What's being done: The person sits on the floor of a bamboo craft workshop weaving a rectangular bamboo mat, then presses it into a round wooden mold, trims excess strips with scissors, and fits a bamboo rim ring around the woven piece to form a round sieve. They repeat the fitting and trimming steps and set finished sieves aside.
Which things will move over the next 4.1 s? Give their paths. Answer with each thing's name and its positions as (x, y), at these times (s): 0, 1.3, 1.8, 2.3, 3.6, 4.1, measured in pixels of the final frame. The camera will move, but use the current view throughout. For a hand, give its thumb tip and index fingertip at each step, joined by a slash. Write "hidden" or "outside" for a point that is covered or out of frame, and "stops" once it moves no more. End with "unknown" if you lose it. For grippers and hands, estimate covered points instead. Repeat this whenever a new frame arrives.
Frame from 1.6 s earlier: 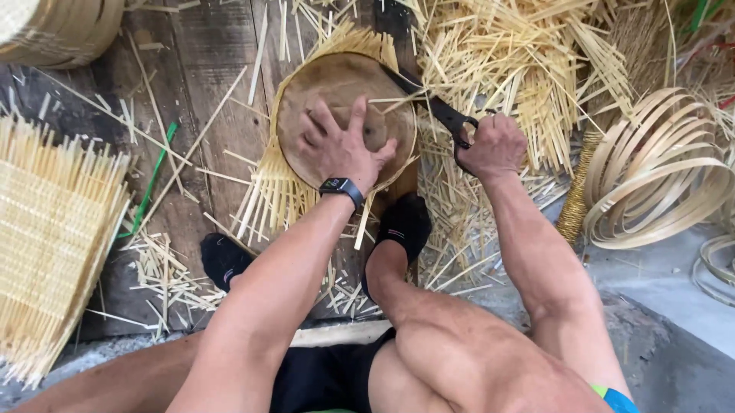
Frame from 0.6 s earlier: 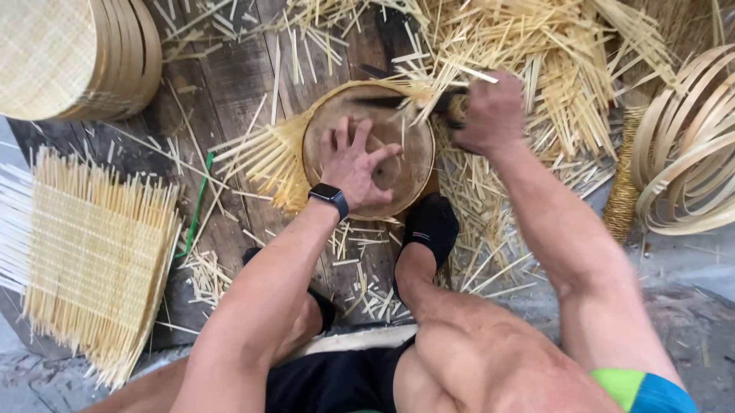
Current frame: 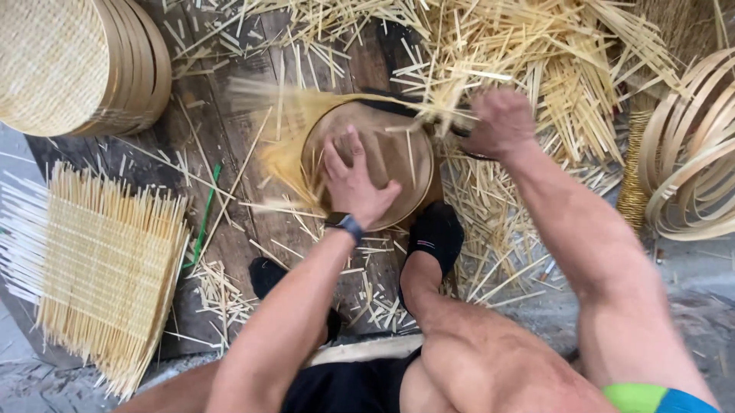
black scissors: (423, 112) (421, 120) (439, 127) (442, 123) (403, 110) (411, 123)
round wooden mold: (369, 163) (367, 170) (366, 167) (362, 166) (358, 166) (353, 176)
round woven bamboo sieve: (303, 155) (304, 161) (303, 162) (298, 167) (293, 167) (289, 179)
left hand: (397, 185)/(347, 123) (373, 198)/(383, 134) (406, 188)/(377, 144) (395, 202)/(386, 162) (378, 200)/(362, 127) (351, 219)/(385, 158)
right hand: (475, 130)/(494, 118) (464, 109)/(474, 118) (460, 129)/(473, 118) (463, 128)/(474, 109) (446, 133)/(458, 112) (454, 130)/(468, 113)

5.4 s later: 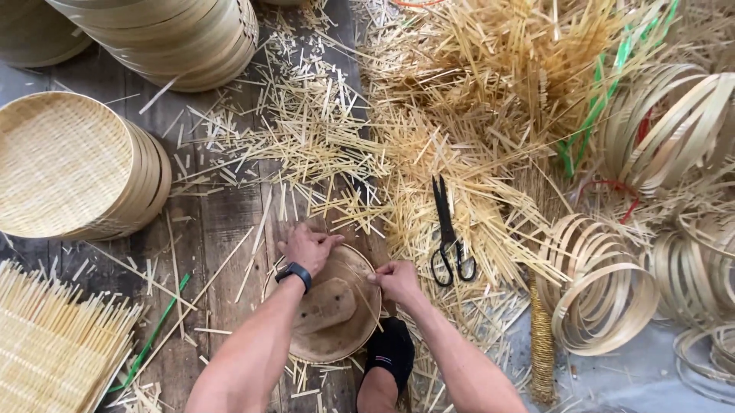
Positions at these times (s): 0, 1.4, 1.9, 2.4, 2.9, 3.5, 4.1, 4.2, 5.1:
round wooden mold: (326, 303) (328, 275) (315, 264) (305, 261) (342, 257) (350, 278) (362, 263) (372, 264) hidden
round woven bamboo sieve: (326, 359) (330, 343) (321, 331) (294, 284) (319, 275) (286, 293) (270, 257) (286, 261) (303, 253)
left hand: (340, 238)/(327, 241) (299, 313)/(303, 310) (312, 307)/(311, 299) (291, 288)/(283, 272) (328, 271)/(316, 236) (277, 244)/(285, 264) (200, 237)/(207, 244) (223, 234)/(233, 241) (252, 221)/(280, 219)
right hand: (370, 277)/(376, 280) (371, 290)/(370, 292) (357, 286)/(356, 279) (352, 261)/(368, 241) (317, 284)/(360, 243) (366, 298)/(378, 253) (383, 292)/(377, 282) (373, 298)/(366, 295) (369, 305)/(369, 303)

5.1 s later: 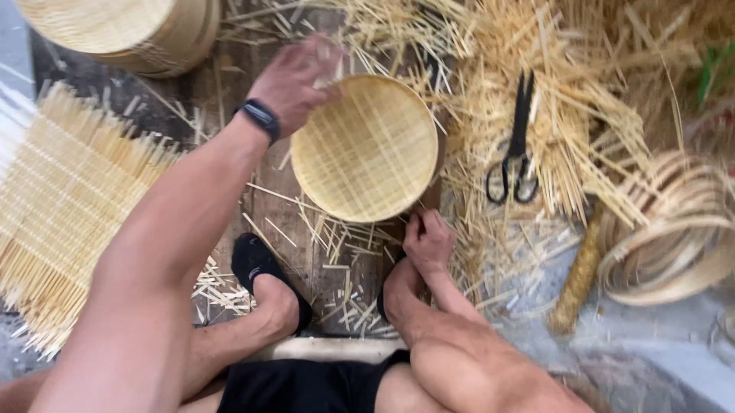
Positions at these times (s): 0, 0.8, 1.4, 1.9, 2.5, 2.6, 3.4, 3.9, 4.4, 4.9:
round woven bamboo sieve: (364, 148) outside outside stops
rectangular woven bamboo mat: (69, 206) (69, 206) (69, 206) (12, 238) outside outside (382, 148) (378, 140) (379, 146) (381, 156)
left hand: (305, 94)/(337, 97) (121, 31)/(137, 37) (141, 67)/(114, 33) (150, 226)/(112, 197) outside outside (350, 172)/(315, 138) (346, 168)/(313, 139) (346, 171)/(315, 141) (383, 235)/(379, 247)
right hand: (416, 215)/(416, 212) (411, 216)/(411, 213) (412, 215)/(415, 210) (413, 212)/(417, 209) (426, 213)/(430, 212) (427, 207)/(430, 204) (468, 172)/(466, 175) (421, 184)/(442, 161) (417, 186)/(442, 166) (386, 150)/(403, 86)

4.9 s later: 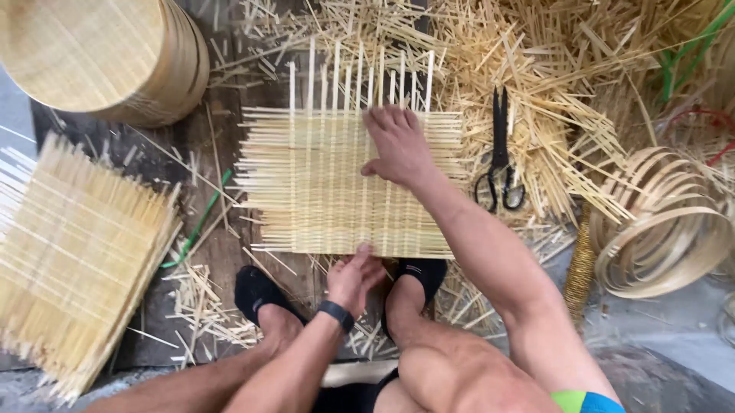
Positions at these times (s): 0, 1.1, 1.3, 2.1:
bamboo rim ring: hidden (713, 236) (657, 150) (329, 158)
left hand: (369, 249)/(367, 261) (400, 283)/(397, 283) (403, 204)/(402, 193) (236, 135)/(247, 149)
right hand: (359, 169)/(368, 107) (650, 254)/(652, 253) (589, 199)/(587, 191) (423, 126)/(405, 152)

